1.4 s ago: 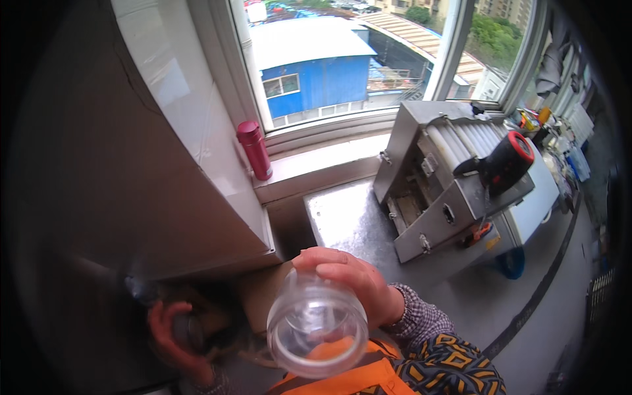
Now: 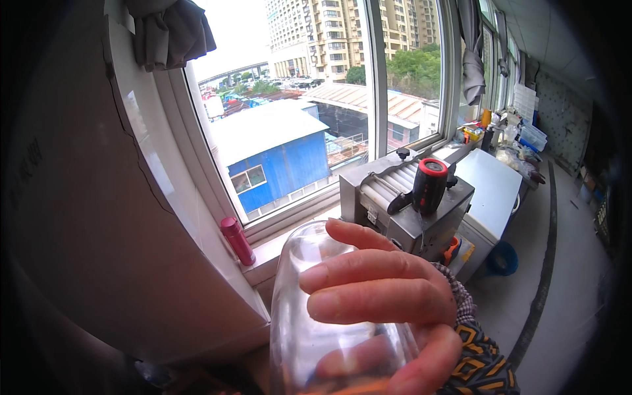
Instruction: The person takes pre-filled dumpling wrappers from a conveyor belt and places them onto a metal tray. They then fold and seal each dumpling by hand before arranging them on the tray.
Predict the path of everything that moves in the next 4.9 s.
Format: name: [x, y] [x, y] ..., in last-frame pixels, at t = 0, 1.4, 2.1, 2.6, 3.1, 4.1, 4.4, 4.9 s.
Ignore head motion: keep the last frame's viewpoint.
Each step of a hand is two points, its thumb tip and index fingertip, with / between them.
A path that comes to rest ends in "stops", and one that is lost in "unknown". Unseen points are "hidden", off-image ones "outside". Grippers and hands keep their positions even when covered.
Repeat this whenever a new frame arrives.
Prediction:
clear glass jar: [341, 316] [323, 310] [281, 245] [280, 223] hidden hidden hidden hidden
round metal jar lid: hidden [311, 294] [278, 228] [272, 202] hidden hidden hidden hidden
left hand: outside [331, 292]/[304, 275] outside outside outside unknown
right hand: [324, 346]/[376, 382] [319, 327]/[316, 290] [278, 258]/[286, 234] [281, 227]/[283, 213] outside unknown

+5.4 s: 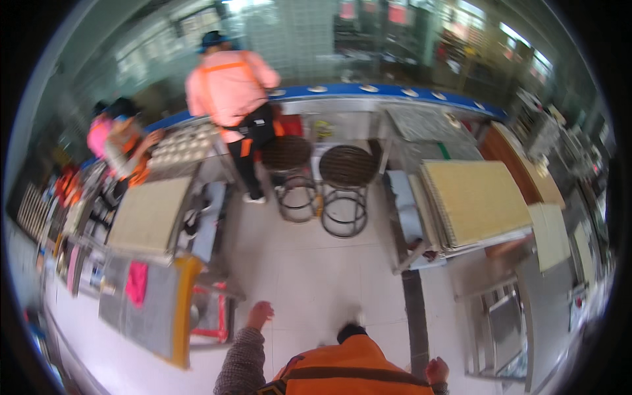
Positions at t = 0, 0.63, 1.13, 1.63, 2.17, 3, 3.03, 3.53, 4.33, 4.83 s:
dumpling wrapper with filling: hidden [450, 117] [450, 117] [450, 117] [450, 117] [450, 117] [450, 117] [451, 123] [421, 114] [413, 119]
left hand: [266, 306]/[267, 305] [279, 251]/[279, 253] [390, 157]/[389, 159] [402, 140]/[401, 141] [393, 134]/[394, 134] [440, 120]/[439, 122] [442, 120]/[441, 121] [452, 128]/[452, 124] [421, 117]/[424, 120] [415, 123]/[418, 125]
right hand: [440, 356]/[437, 360] [489, 290]/[486, 295] [490, 248]/[497, 256] [470, 321]/[480, 326] [488, 266]/[491, 276] [429, 160]/[431, 161] [428, 161]/[430, 161] [428, 165]/[431, 165] [428, 119]/[429, 121] [418, 125]/[421, 125]

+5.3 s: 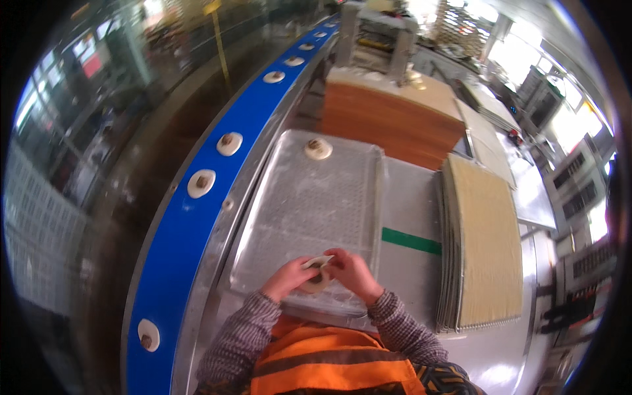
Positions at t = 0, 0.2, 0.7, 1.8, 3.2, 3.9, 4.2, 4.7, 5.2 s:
dumpling wrapper with filling: [315, 274] [335, 271] [349, 259] stops
dumpling wrapper with filling: [201, 183] [201, 183] [201, 183] [147, 353] [270, 276] stops
dumpling wrapper with filling: [229, 143] [229, 143] [229, 143] [159, 313] [272, 236] stops
dumpling wrapper with filling: [293, 61] [293, 61] [293, 61] [293, 61] [192, 234] [166, 304] [162, 339] [166, 359] [284, 208]
dumpling wrapper with filling: [307, 46] [307, 46] [307, 46] [307, 46] [307, 46] [185, 207] [174, 234] [171, 248] [281, 165]
left hand: [318, 269]/[320, 262] [343, 268]/[343, 261] [197, 261]/[183, 252] [147, 363]/[139, 359] [187, 236]/[176, 227] [158, 300]/[151, 295] [159, 340]/[153, 335] [162, 354]/[152, 343] [285, 200]/[288, 195]
right hand: [327, 268]/[328, 262] [344, 263]/[346, 258] [330, 213]/[327, 204] [165, 320]/[165, 311] [241, 155]/[241, 141] [196, 212]/[206, 201] [179, 244]/[178, 234] [177, 259]/[175, 248] [287, 160]/[287, 160]

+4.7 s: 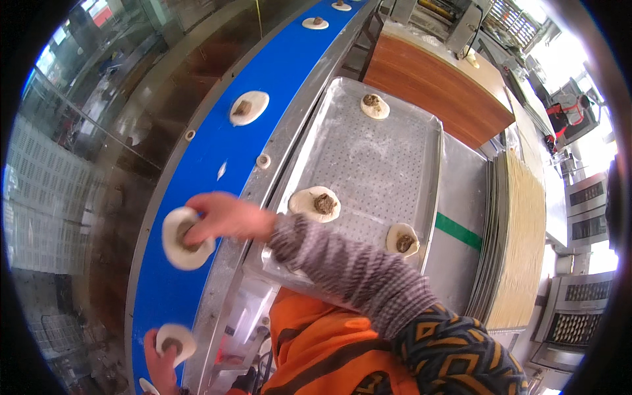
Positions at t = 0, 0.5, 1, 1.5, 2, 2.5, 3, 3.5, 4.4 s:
dumpling wrapper with filling: [175, 344] [333, 169] stops
dumpling wrapper with filling: [188, 238] [335, 116] [338, 127] stops
dumpling wrapper with filling: [249, 107] [249, 107] [249, 107] [155, 288] [157, 334] [218, 312] [308, 270] [353, 230] [353, 230]
dumpling wrapper with filling: [315, 23] [315, 23] [315, 23] [315, 23] [211, 157] [183, 223] [286, 170] [374, 158] [374, 158]
dumpling wrapper with filling: outside outside outside outside outside outside outside outside [152, 238]
dumpling wrapper with filling: hidden hidden [287, 9] [287, 9] [287, 9] [287, 9] [287, 9] [287, 9] [210, 156]
left hand: [171, 341]/[159, 326] [336, 159]/[337, 153] [187, 235]/[167, 222] [160, 281]/[151, 273] [164, 340]/[156, 335] [155, 370]/[150, 365] [305, 279]/[307, 259] [331, 214]/[326, 195] [185, 265]/[171, 250]
right hand: [193, 237]/[189, 218] [342, 110]/[338, 110] [355, 122]/[355, 112] [300, 135]/[299, 127] [220, 159]/[220, 149] [182, 229]/[179, 212] [289, 179]/[279, 158] [384, 142]/[384, 128] [224, 161]/[228, 148]

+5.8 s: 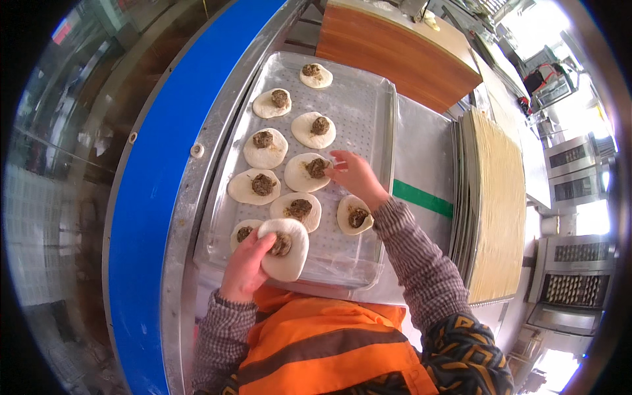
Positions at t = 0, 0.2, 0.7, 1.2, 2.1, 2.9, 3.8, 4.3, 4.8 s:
dumpling wrapper with filling: [283, 249] [305, 238] [313, 256] [313, 257] [309, 242] [318, 235] [318, 234] [320, 235] [320, 240]
left hand: [261, 240]/[275, 228] [293, 225]/[299, 209] [320, 252]/[318, 231] [319, 252]/[321, 231] [317, 244]/[314, 221] [321, 240]/[323, 223] [297, 216]/[303, 211] [297, 214]/[310, 221] [302, 211]/[315, 220]
right hand: [328, 171]/[330, 160] [332, 201]/[331, 192] [326, 239]/[326, 231] [334, 252]/[338, 244] [327, 237]/[328, 225] [329, 235]/[329, 224] [324, 231]/[323, 227] [329, 236]/[332, 229] [328, 241]/[331, 230]

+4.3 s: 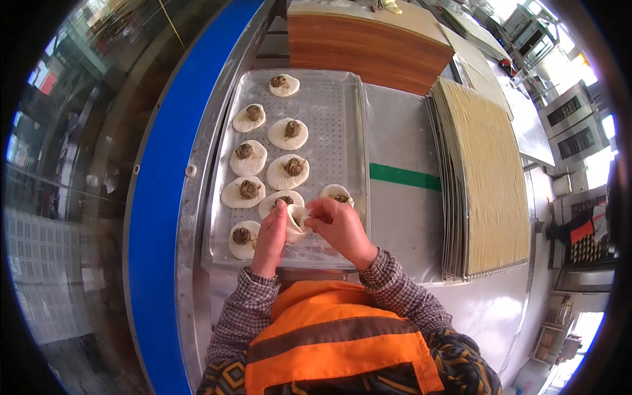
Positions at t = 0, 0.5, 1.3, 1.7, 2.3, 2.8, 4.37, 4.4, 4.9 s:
dumpling wrapper with filling: [296, 221] [296, 226] [296, 235] [295, 238] [296, 240] [290, 228] [290, 241] [290, 240] [416, 130]
left hand: [280, 208]/[295, 214] [281, 204]/[298, 212] [296, 220]/[301, 214] [301, 222]/[301, 225] [288, 210]/[302, 226] [282, 207]/[296, 214] [265, 207]/[297, 214] [264, 204]/[297, 210] [306, 137]/[320, 142]
right hand: [310, 223]/[312, 217] [308, 227]/[309, 217] [311, 234]/[309, 227] [310, 234]/[312, 234] [305, 248]/[302, 238] [299, 214]/[295, 205] [310, 247]/[301, 226] [313, 249]/[305, 219] [411, 144]/[420, 116]

